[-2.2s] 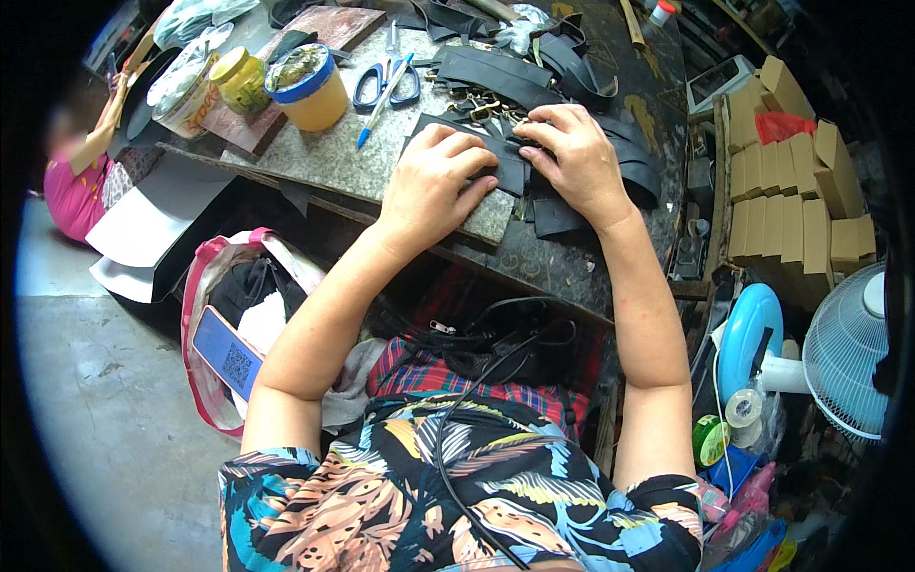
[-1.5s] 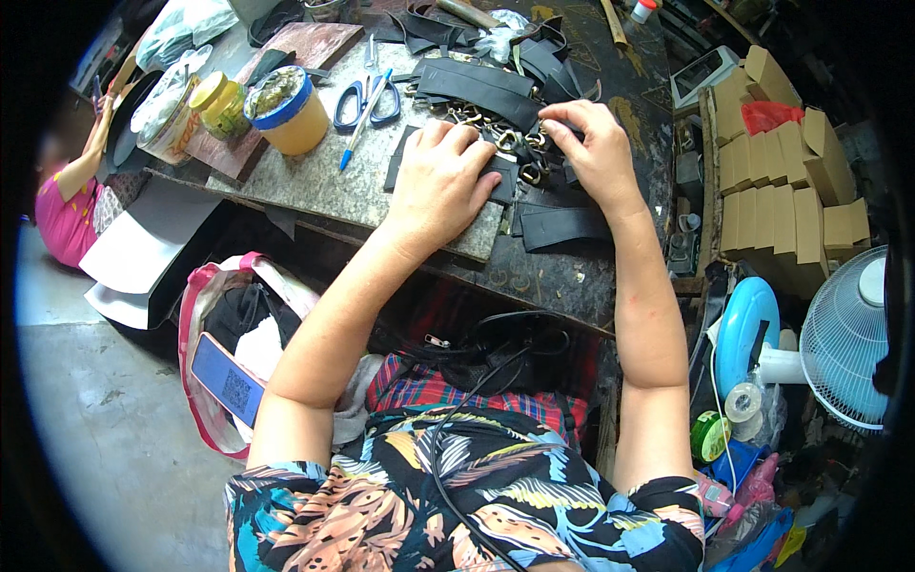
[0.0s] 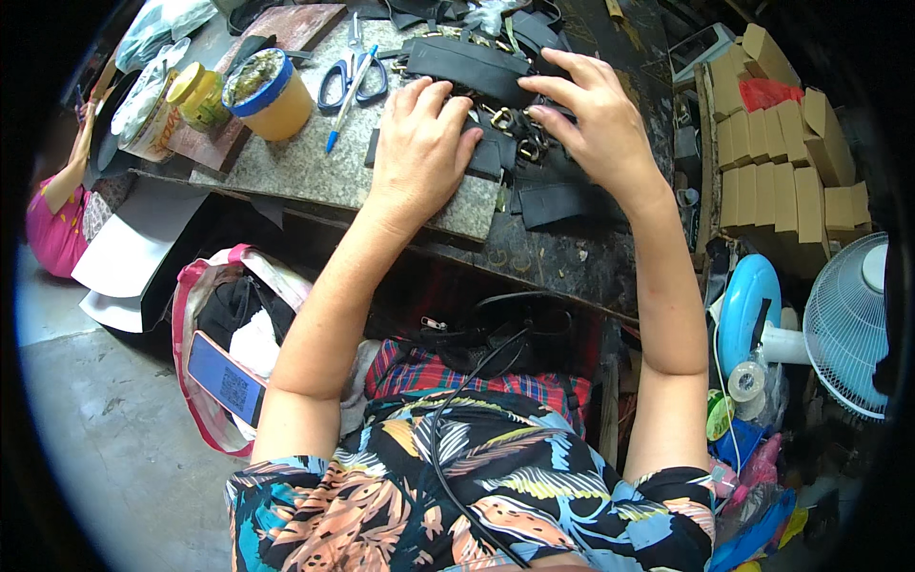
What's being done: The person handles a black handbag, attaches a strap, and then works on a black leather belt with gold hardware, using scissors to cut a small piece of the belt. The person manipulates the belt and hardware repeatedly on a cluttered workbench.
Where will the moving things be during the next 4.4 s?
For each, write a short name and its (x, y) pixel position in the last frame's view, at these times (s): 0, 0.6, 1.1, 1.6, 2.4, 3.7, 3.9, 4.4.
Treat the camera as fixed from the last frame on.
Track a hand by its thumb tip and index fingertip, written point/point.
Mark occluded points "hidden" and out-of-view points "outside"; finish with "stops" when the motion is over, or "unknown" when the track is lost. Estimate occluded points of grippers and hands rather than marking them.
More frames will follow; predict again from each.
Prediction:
left hand: (472, 131)/(466, 98) (546, 209)/(552, 183) (567, 221)/(558, 214) (549, 241)/(571, 216) (511, 217)/(477, 223) (144, 295)/(152, 294) (145, 292)/(153, 291) (117, 278)/(103, 291)
right hand: (539, 110)/(530, 82) (547, 213)/(549, 194) (545, 243)/(555, 231) (538, 243)/(547, 234) (543, 240)/(533, 223) (562, 224)/(560, 200) (564, 217)/(562, 195) (577, 203)/(581, 181)

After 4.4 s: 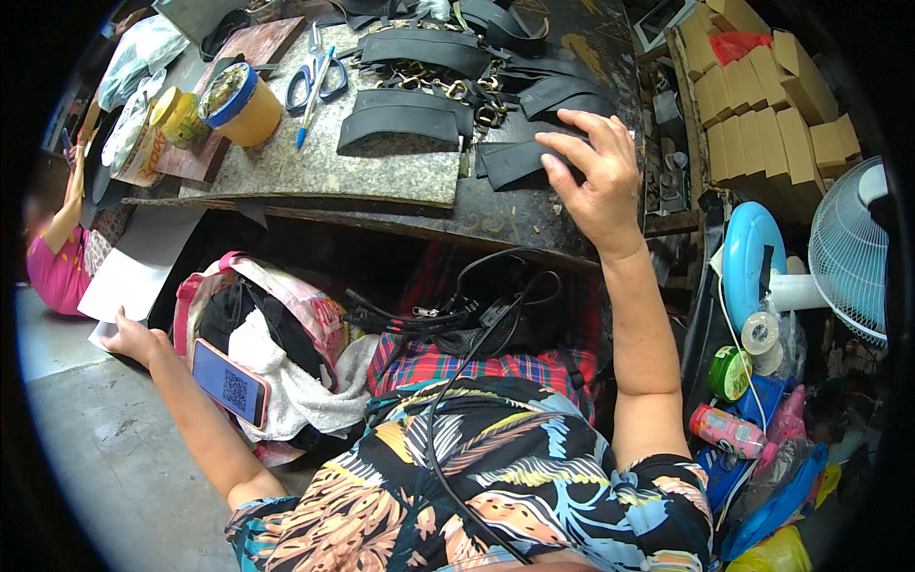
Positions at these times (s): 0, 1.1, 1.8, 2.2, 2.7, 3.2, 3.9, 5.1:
left hand: (120, 301)/(107, 316) (533, 211)/(537, 189) (548, 196)/(547, 207) (522, 181)/(518, 173) (531, 225)/(538, 211) (528, 193)/(523, 185) (539, 195)/(538, 186) (517, 128)/(518, 129)
right hand: (544, 161)/(544, 138) (528, 229)/(539, 218) (523, 234)/(521, 221) (521, 231)/(513, 214) (519, 234)/(538, 225) (520, 229)/(522, 207) (518, 224)/(537, 210) (525, 192)/(514, 166)

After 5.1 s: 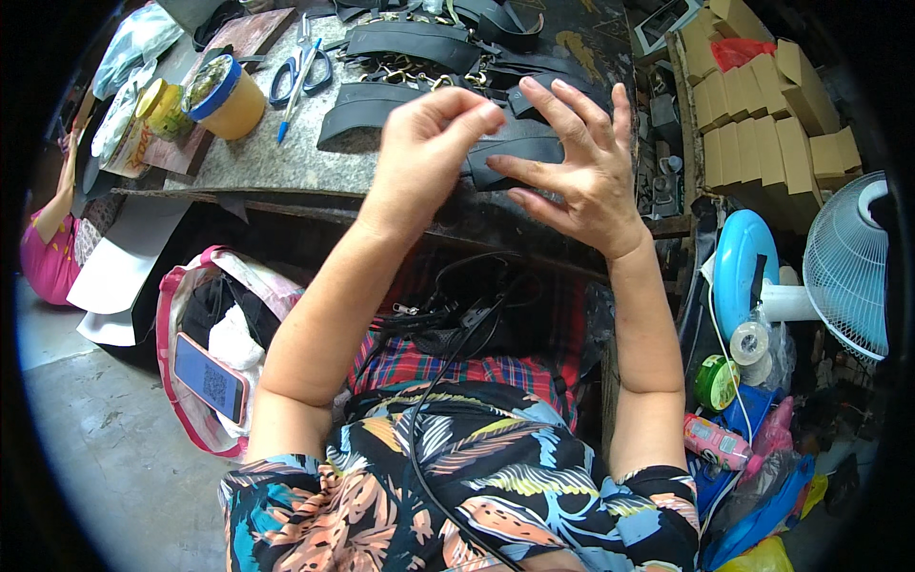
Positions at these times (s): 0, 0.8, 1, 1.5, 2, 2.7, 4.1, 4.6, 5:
black leather strip: (526, 153) (526, 153) (526, 153) (532, 163) (532, 164) (523, 158) (520, 158) (504, 99) (495, 136)
left hand: (503, 125)/(505, 126) (429, 109)/(420, 84) (413, 113)/(405, 75) (410, 114)/(398, 77) (417, 117)/(401, 76) (406, 121)/(396, 80) (473, 182)/(481, 143) (454, 145)/(447, 114) (452, 154)/(455, 138)
right hand: (510, 193)/(500, 166) (607, 127)/(607, 108) (608, 131)/(608, 119) (572, 164)/(592, 139) (585, 160)/(591, 138) (570, 163)/(584, 136) (551, 188)/(562, 141) (598, 108)/(601, 87) (556, 95)/(561, 67)

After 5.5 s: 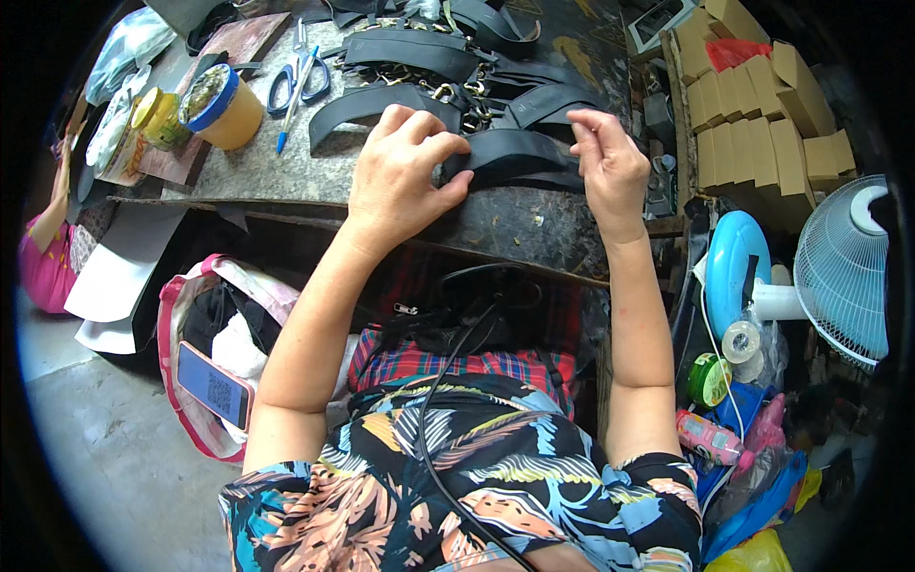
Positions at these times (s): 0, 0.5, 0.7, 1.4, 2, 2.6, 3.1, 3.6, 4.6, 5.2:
blue and white ballpoint pen: (297, 99) (297, 99) (297, 99) (297, 99) (297, 99) (304, 81) (296, 77) stops
black leather strip: (500, 146) (512, 155) (509, 154) (511, 155) (509, 154) (506, 154) (506, 154) (508, 152) (513, 198) (515, 202)
left hand: (458, 173)/(460, 149) (460, 184)/(462, 168) (461, 185)/(466, 169) (464, 186)/(469, 166) (461, 171)/(460, 157) (294, 118)/(291, 99) (288, 97)/(285, 82) (479, 184)/(464, 132) (468, 218)/(480, 169) (470, 174)/(464, 155)
right hand: (572, 128)/(570, 110) (580, 186)/(566, 170) (595, 140)/(596, 112) (543, 100)/(541, 82) (519, 98)/(517, 92) (544, 114)/(547, 110) (585, 112)/(586, 97) (591, 135)/(599, 133) (593, 138)/(595, 132) (542, 131)/(547, 118)

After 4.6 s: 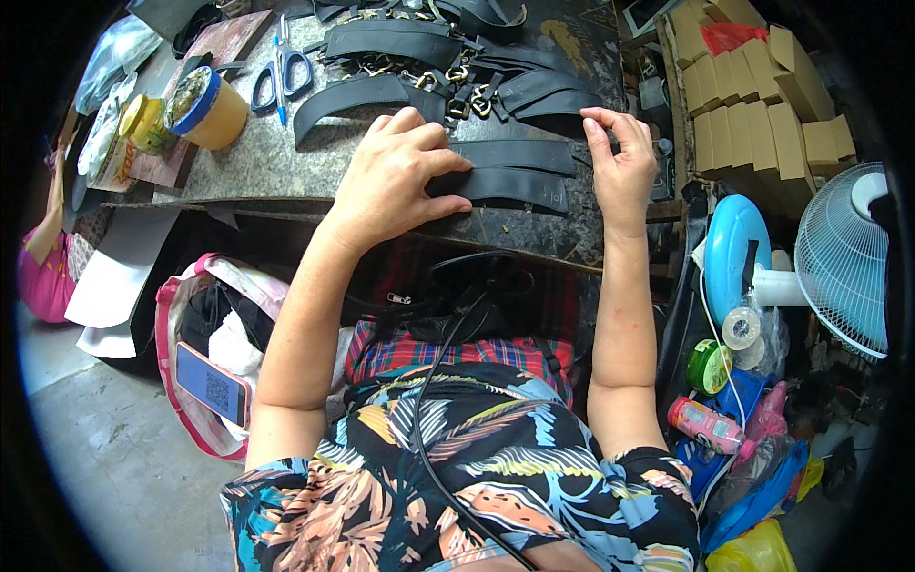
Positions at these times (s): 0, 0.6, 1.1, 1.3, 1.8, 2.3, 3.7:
black leather strip: (546, 86) (546, 86) (546, 86) (546, 86) (546, 86) (546, 86) (494, 139)
gold clasps with black leather tabs: (482, 102) (482, 102) (486, 82) (497, 97) (530, 135) (486, 113) (486, 113)
left hand: (457, 206)/(467, 156) (457, 162)/(450, 143) (437, 142)/(442, 125) (483, 132)/(482, 74) (490, 145)/(503, 121) (461, 117)/(472, 92) (447, 182)/(438, 159)
right hand: (584, 122)/(586, 115) (530, 116)/(535, 102) (515, 72)/(523, 71) (534, 75)/(541, 71) (582, 136)/(576, 120) (591, 103)/(582, 69) (502, 160)/(502, 113)

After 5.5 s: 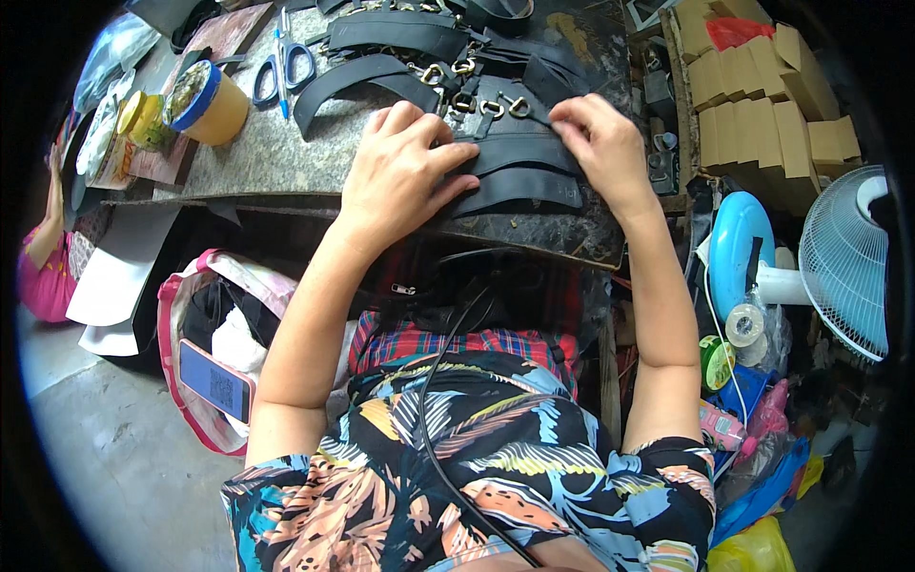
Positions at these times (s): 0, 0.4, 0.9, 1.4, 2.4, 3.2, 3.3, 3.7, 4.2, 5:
black leather strip: (518, 150) (508, 145) (507, 124) (507, 123) (519, 139) stops
black leather strip: (536, 54) (536, 54) (536, 54) (536, 54) (536, 54) (536, 54) (536, 54) (536, 54) (541, 50) (532, 117)
left hand: (470, 180)/(471, 142) (470, 177)/(458, 148) (457, 140)/(459, 119) (430, 127)/(450, 107) (467, 180)/(474, 158) (463, 183)/(468, 167) (461, 184)/(470, 166) (462, 183)/(470, 166) (465, 181)/(468, 163) (399, 144)/(411, 124)
right hand: (564, 121)/(561, 111) (561, 156)/(561, 145) (557, 145)/(564, 132) (565, 145)/(568, 129) (574, 115)/(568, 102) (587, 119)/(583, 109) (592, 115)/(589, 104) (619, 86)/(614, 78) (590, 59)/(588, 48) (577, 147)/(587, 115)

